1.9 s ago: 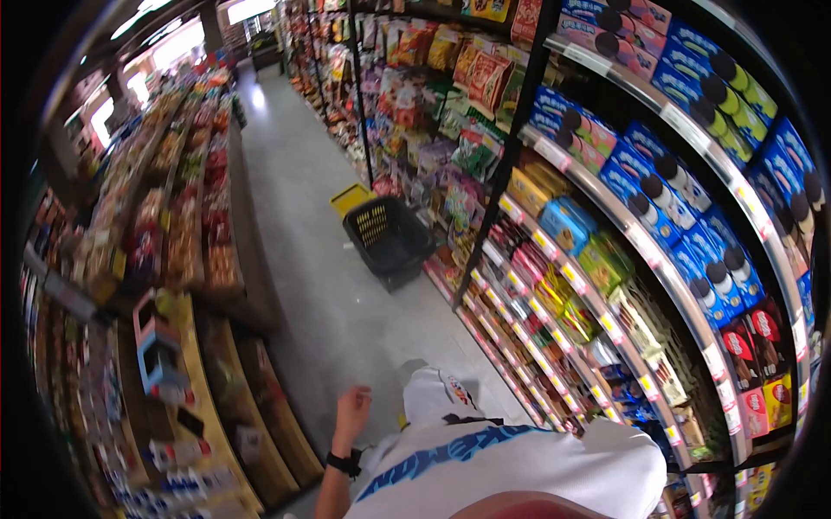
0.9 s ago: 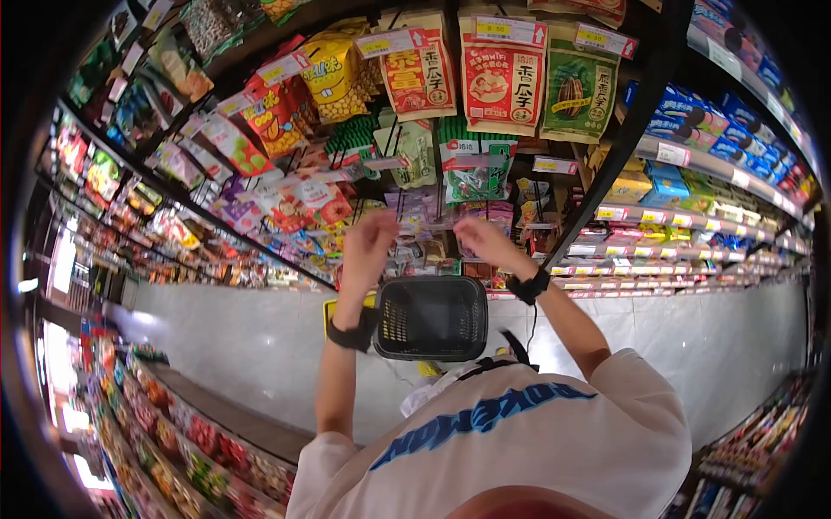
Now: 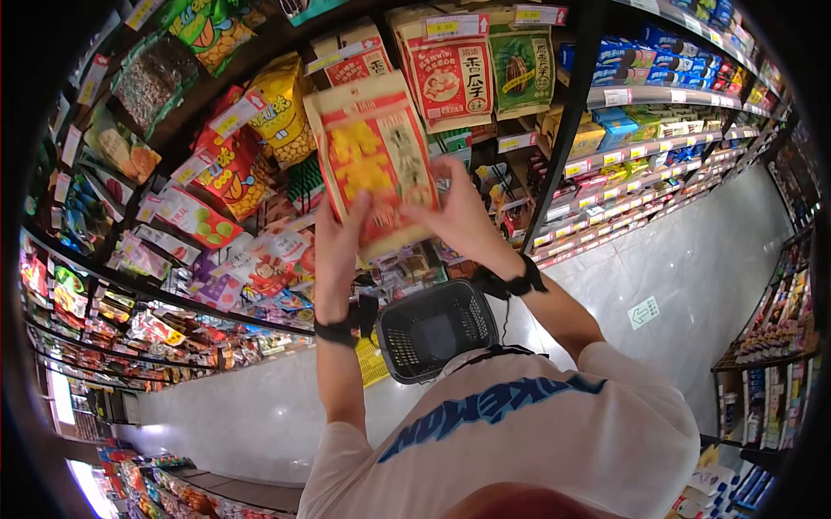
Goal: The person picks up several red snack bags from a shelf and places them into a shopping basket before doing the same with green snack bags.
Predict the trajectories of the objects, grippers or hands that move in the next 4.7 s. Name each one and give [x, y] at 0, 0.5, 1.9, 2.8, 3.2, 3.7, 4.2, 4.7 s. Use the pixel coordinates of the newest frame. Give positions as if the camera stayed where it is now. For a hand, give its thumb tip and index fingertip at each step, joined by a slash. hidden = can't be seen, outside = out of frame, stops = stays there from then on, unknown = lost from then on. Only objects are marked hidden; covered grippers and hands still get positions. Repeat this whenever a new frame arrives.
red and tan snack bag with yellow print: [373, 158] [453, 333] [423, 336] [427, 342] stops
red and tan sunflower seed bag: [357, 62] [357, 62] [357, 62] [357, 62] [355, 81] [359, 83] [364, 133] [394, 305]
left hand: [367, 194]/[361, 181] [455, 350]/[459, 342] [424, 339]/[426, 338] [380, 284]/[391, 278] [358, 113]/[345, 109] [352, 101]/[348, 99] [339, 157]/[344, 142] [401, 330]/[401, 317]
right hand: [408, 209]/[434, 163] [474, 353]/[468, 346] [427, 340]/[433, 339] [449, 269]/[444, 270] [383, 106]/[384, 75] [372, 113]/[389, 80] [382, 149]/[402, 121] [421, 323]/[416, 304]

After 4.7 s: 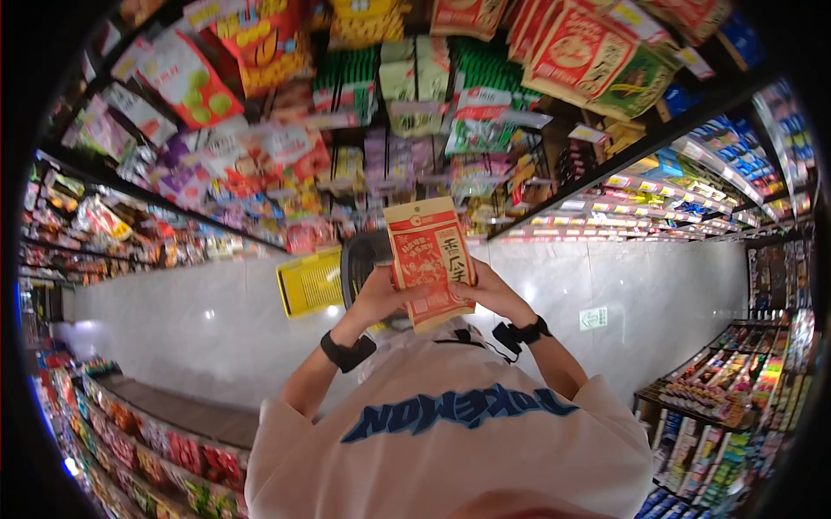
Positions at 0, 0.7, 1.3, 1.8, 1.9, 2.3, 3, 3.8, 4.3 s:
red and tan sunflower seed bag: [430, 261] [404, 293] [389, 278] stops
red and tan sunflower seed bag: [467, 16] [467, 16] [467, 16] [467, 16] [467, 16] outside [518, 40] [454, 239] [417, 305]
left hand: [428, 290]/[426, 273] [405, 301]/[400, 302] [375, 298]/[373, 299] [418, 262]/[420, 264] [440, 250]/[440, 252] outside [474, 26]/[487, 31] [451, 254]/[455, 235] [413, 303]/[417, 300]
right hand: [451, 288]/[444, 261] [407, 293]/[413, 290] [414, 304]/[416, 303] [477, 266]/[476, 269] [484, 241]/[478, 244] [503, 5]/[511, 2] [543, 73]/[583, 59] [473, 253]/[476, 234] [425, 303]/[422, 306]

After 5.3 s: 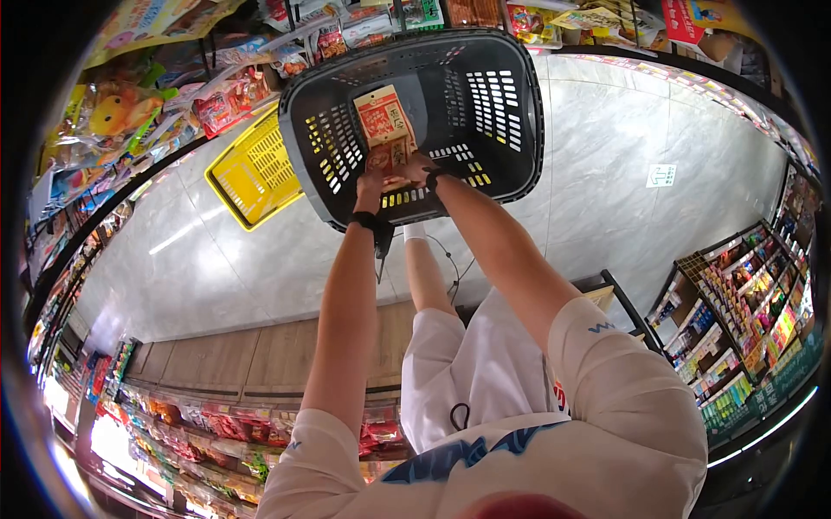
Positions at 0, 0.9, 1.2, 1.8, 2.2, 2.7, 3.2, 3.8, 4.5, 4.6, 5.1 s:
red and tan sunflower seed bag: [391, 160] [395, 200] [395, 200] [395, 200] [395, 200] [395, 200] [395, 200] hidden hidden hidden hidden
red and tan sunflower seed bag: hidden hidden hidden hidden hidden hidden [456, 266] [377, 169] [385, 165] stops
right hand: [398, 169]/[407, 171] [667, 255]/[654, 240] unknown

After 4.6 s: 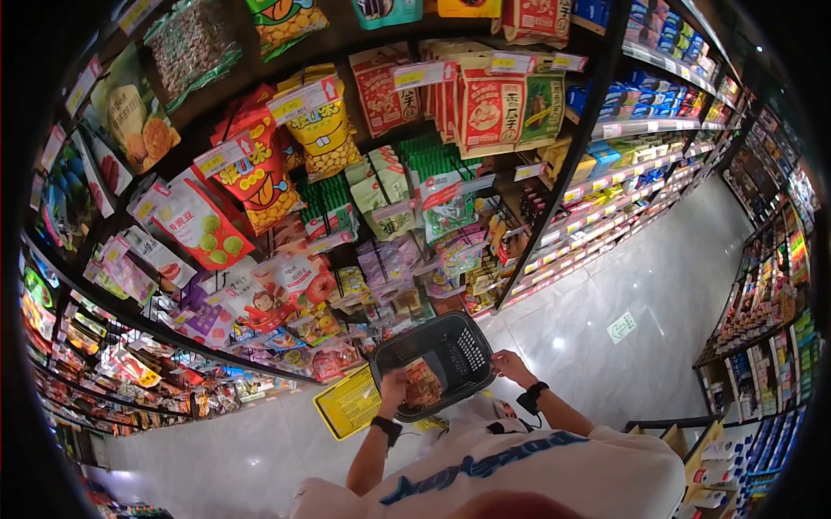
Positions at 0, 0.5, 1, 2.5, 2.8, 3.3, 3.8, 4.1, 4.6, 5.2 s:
red and tan sunflower seed bag: [493, 108] [493, 108] [494, 114] [485, 332] [470, 380] [420, 387] [427, 360] stops
red and tan sunflower seed bag: hidden hidden hidden hidden hidden hidden hidden [479, 101] [473, 98] [513, 128]
left hand: [402, 380]/[405, 372] [468, 205]/[470, 189] [496, 119]/[472, 114] [480, 322]/[478, 321] [459, 370]/[462, 371] [412, 387]/[407, 392] [435, 384]/[434, 384] [472, 296]/[476, 290] [477, 119]/[449, 120] [515, 146]/[507, 140]
right hand: [494, 363]/[491, 360] [533, 208]/[531, 199] [525, 120]/[522, 119] [495, 312]/[500, 315] [469, 361]/[473, 367] [418, 383]/[421, 387] [454, 380]/[455, 383] [490, 280]/[484, 276] [518, 152]/[516, 144] [553, 145]/[540, 138]

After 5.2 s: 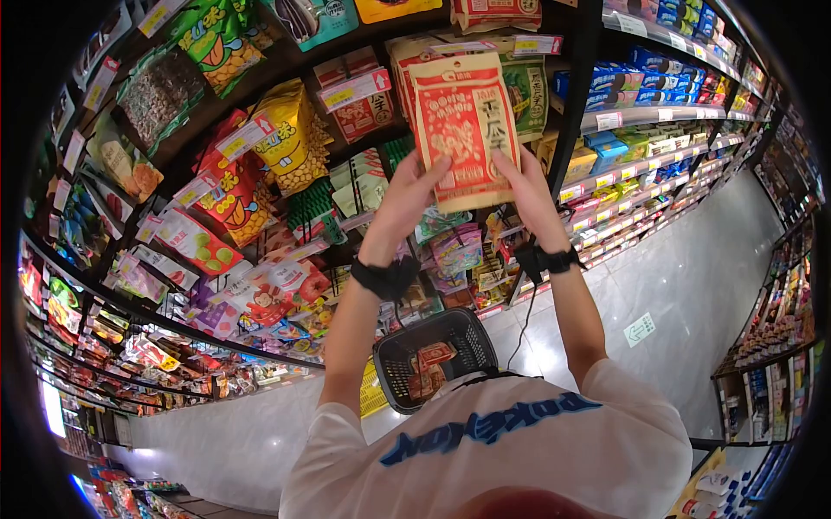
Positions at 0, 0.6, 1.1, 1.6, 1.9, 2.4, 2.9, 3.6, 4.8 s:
red and tan sunflower seed bag: [465, 131] [453, 307] [440, 382] [423, 383] stops
red and tan sunflower seed bag: hidden hidden hidden hidden hidden [441, 95] [437, 90] [450, 118] [411, 292]
left hand: [447, 158]/[449, 149] [437, 331]/[445, 322] [429, 385]/[430, 383] [416, 395]/[415, 395] [402, 398]/[407, 397] [410, 290]/[419, 288] [425, 111]/[411, 115] [413, 120]/[413, 132] [410, 312]/[412, 306]
right hand: [497, 150]/[490, 141] [467, 314]/[466, 303] [437, 376]/[441, 380] [421, 383]/[422, 384] [442, 392]/[445, 393] [451, 260]/[447, 257] [454, 125]/[469, 117] [470, 132]/[469, 127] [431, 307]/[434, 295]

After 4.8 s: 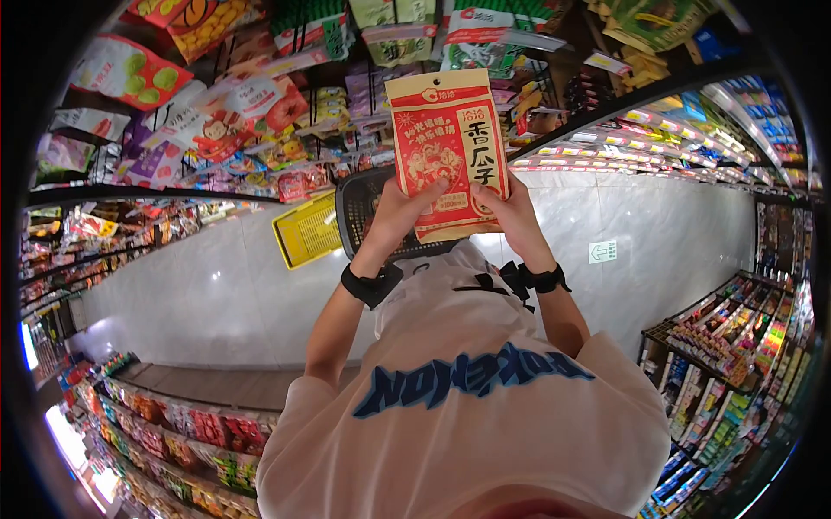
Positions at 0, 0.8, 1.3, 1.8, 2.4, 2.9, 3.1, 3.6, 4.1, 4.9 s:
red and tan sunflower seed bag: [448, 153] [397, 222] [382, 222] stops
red and tan sunflower seed bag: hidden hidden hidden outside outside outside outside outside [544, 99] [409, 238]
left hand: [444, 183]/[442, 171] [390, 225]/[390, 225] [369, 241]/[366, 248] [392, 197]/[399, 199] outside outside outside outside [551, 160]/[537, 95] [392, 245]/[388, 243]
right hand: [477, 185]/[478, 167] [400, 214]/[401, 221] [397, 233]/[395, 238] [460, 199]/[458, 203] outside outside outside [708, 81]/[687, 61] [596, 178]/[598, 149] [408, 239]/[409, 238]

